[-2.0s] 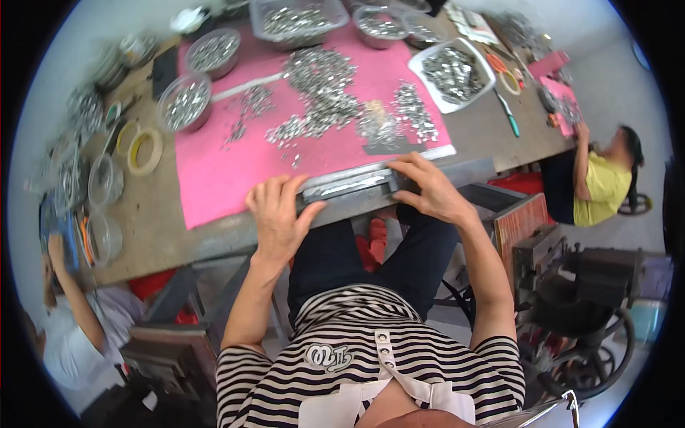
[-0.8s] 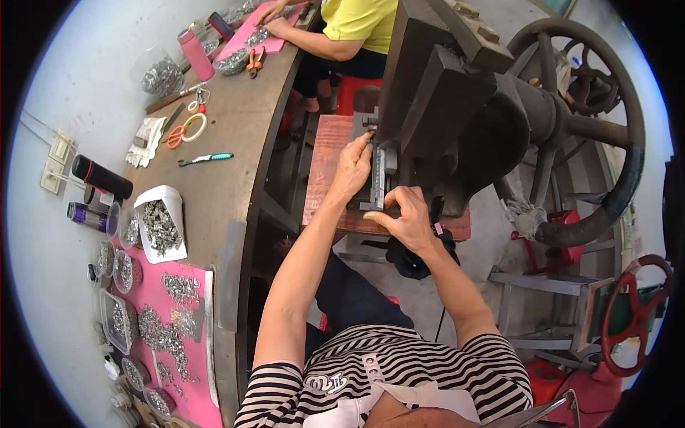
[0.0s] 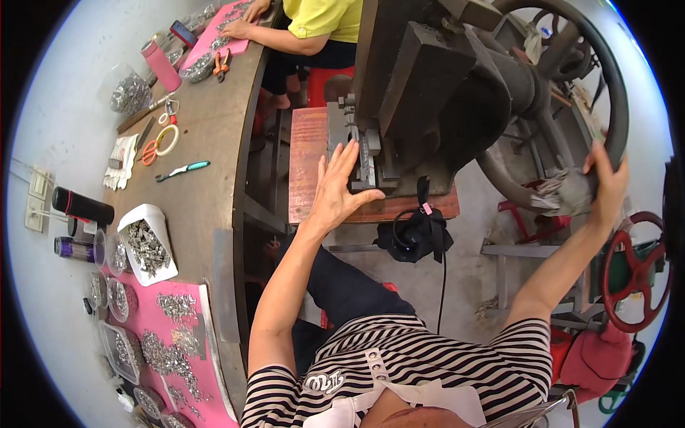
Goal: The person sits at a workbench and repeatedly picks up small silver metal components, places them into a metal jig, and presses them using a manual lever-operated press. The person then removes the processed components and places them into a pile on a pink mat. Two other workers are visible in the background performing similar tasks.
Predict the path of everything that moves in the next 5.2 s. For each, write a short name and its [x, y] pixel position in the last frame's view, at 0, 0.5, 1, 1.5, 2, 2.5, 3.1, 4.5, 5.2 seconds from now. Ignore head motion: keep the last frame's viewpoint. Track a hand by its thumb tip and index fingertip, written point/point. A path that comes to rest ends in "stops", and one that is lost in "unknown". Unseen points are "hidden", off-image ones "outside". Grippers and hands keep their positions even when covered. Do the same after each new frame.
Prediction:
long metal jig: [363, 158] [368, 152] [366, 149] [358, 149] [373, 150] [254, 281] [233, 370] [215, 379] [216, 391]
large black press handwheel: [541, 91] [542, 91] [543, 90] [541, 94] [543, 91] [545, 137] stops
left hand: [383, 199]/[354, 143] [387, 184]/[357, 133] [386, 181]/[358, 130] [330, 125]/[326, 104] [368, 159]/[364, 142] [258, 294]/[244, 288] [247, 371]/[232, 371] [233, 369]/[220, 369] [241, 377]/[221, 382]
right hand: [596, 136]/[597, 143] [613, 122]/[609, 121] [598, 53]/[600, 62] [611, 84]/[629, 76] [626, 76]/[628, 61] outside outside [236, 348]/[207, 342] [227, 348]/[214, 345]

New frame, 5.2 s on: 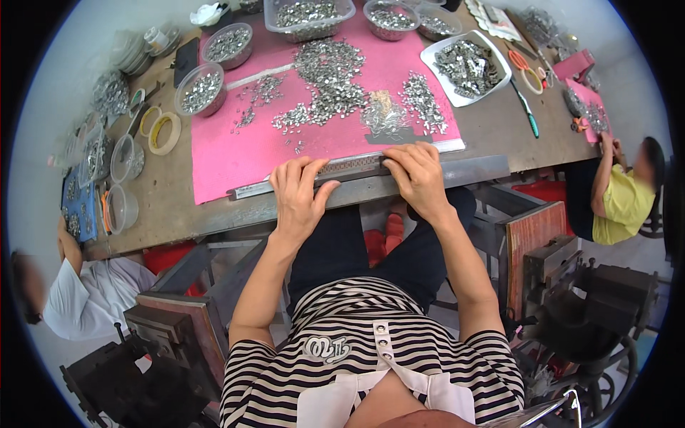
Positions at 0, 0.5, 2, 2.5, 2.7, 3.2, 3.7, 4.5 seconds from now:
left hand: [333, 185]/[322, 160] [335, 186]/[322, 161] [366, 130]/[365, 126] [363, 161]/[362, 156] [364, 167]/[363, 160] [380, 144]/[380, 138] [401, 109]/[402, 105] [400, 107]/[400, 102]
right hand: [383, 169]/[386, 153] [456, 86]/[456, 79] [412, 149]/[415, 145] [384, 169]/[383, 163] [398, 158]/[397, 151] [403, 156]/[403, 150] [412, 120]/[416, 116] [380, 165]/[384, 160]

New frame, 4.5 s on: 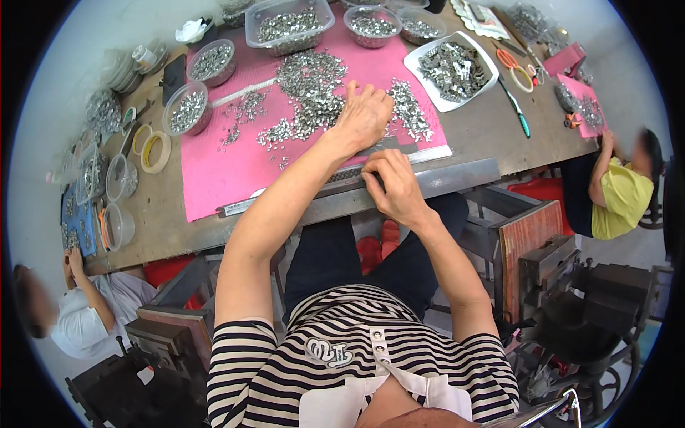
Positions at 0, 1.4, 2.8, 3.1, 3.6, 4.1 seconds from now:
left hand: [386, 115]/[385, 109] [340, 175]/[340, 170] [280, 165]/[270, 156] [277, 149]/[269, 148] stops
right hand: [366, 176]/[370, 171] [384, 166]/[383, 161] [349, 157]/[350, 150] [290, 146]/[293, 139] [295, 147]/[298, 141] [325, 177]/[326, 172]

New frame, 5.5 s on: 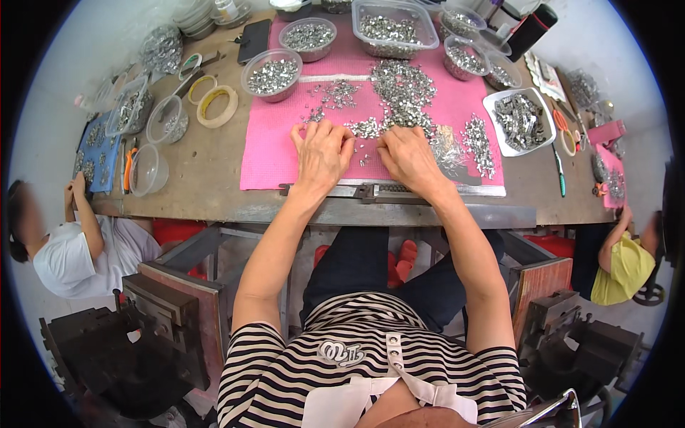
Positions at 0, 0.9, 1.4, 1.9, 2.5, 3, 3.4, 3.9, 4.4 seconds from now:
left hand: [350, 139]/[347, 136] [385, 191]/[385, 185] [384, 189]/[385, 180] [389, 192]/[389, 186] [348, 139]/[349, 134] [387, 183]/[385, 178] [393, 192]/[394, 185] [390, 175]/[376, 141] [375, 198]/[368, 167]
right hand: [380, 149]/[383, 147] [385, 154]/[386, 149] [400, 191]/[405, 188] [393, 160]/[392, 156] [383, 155]/[387, 152] [407, 192]/[412, 189] [414, 191]/[415, 184] [404, 161]/[401, 150] [407, 164]/[402, 156]

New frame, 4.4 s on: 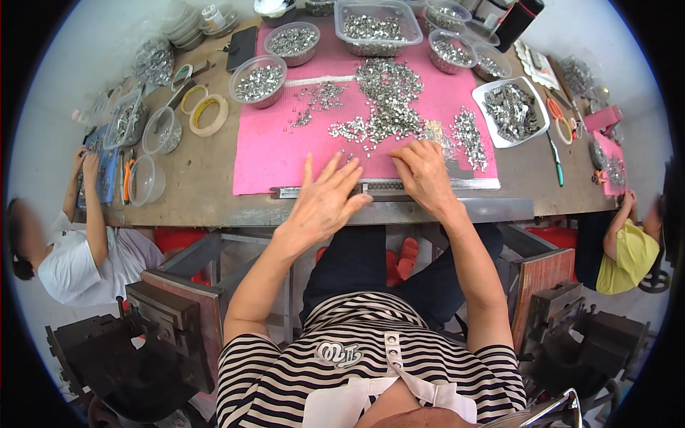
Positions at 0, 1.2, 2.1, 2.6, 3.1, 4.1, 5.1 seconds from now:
long metal jig: [379, 189] [379, 189] [379, 189] [379, 189] [379, 189] [395, 193] [388, 188]
left hand: [365, 197]/[358, 167] [381, 180]/[380, 176] [360, 158]/[359, 153] [364, 154]/[364, 150] [378, 166]/[377, 161] [364, 211]/[353, 199] [399, 202]/[386, 159]
right hand: [397, 161]/[391, 154] [381, 149]/[384, 146] [384, 160]/[386, 156] [399, 162]/[402, 159] [412, 190]/[414, 185] [424, 209]/[438, 194] [404, 174]/[393, 155]

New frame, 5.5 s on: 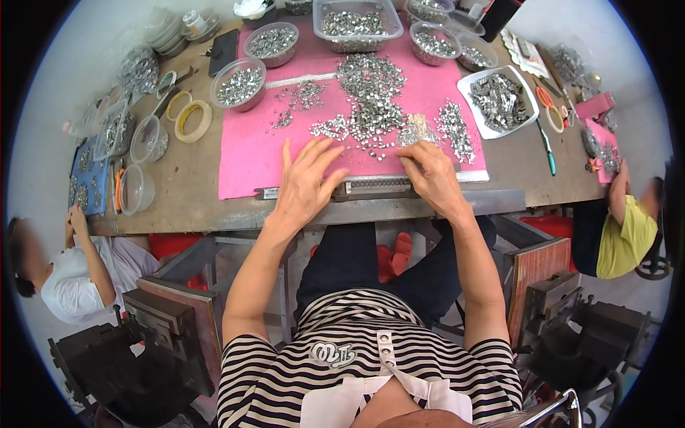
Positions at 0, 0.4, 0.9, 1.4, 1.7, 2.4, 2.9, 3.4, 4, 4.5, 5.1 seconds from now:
left hand: [344, 174]/[340, 152] [356, 146]/[354, 141] [356, 155]/[353, 150] [356, 156]/[353, 150] [354, 164]/[351, 160] [353, 184]/[352, 175] [360, 189]/[360, 180] stops
right hand: [404, 161]/[399, 154] [386, 157]/[385, 152] [383, 161]/[386, 157] [383, 161]/[384, 155] [382, 165]/[386, 160] [374, 181]/[373, 173] [385, 161]/[384, 156] [377, 159]/[381, 154] [371, 177]/[373, 172] [376, 168]/[380, 165] [374, 153]/[376, 150]

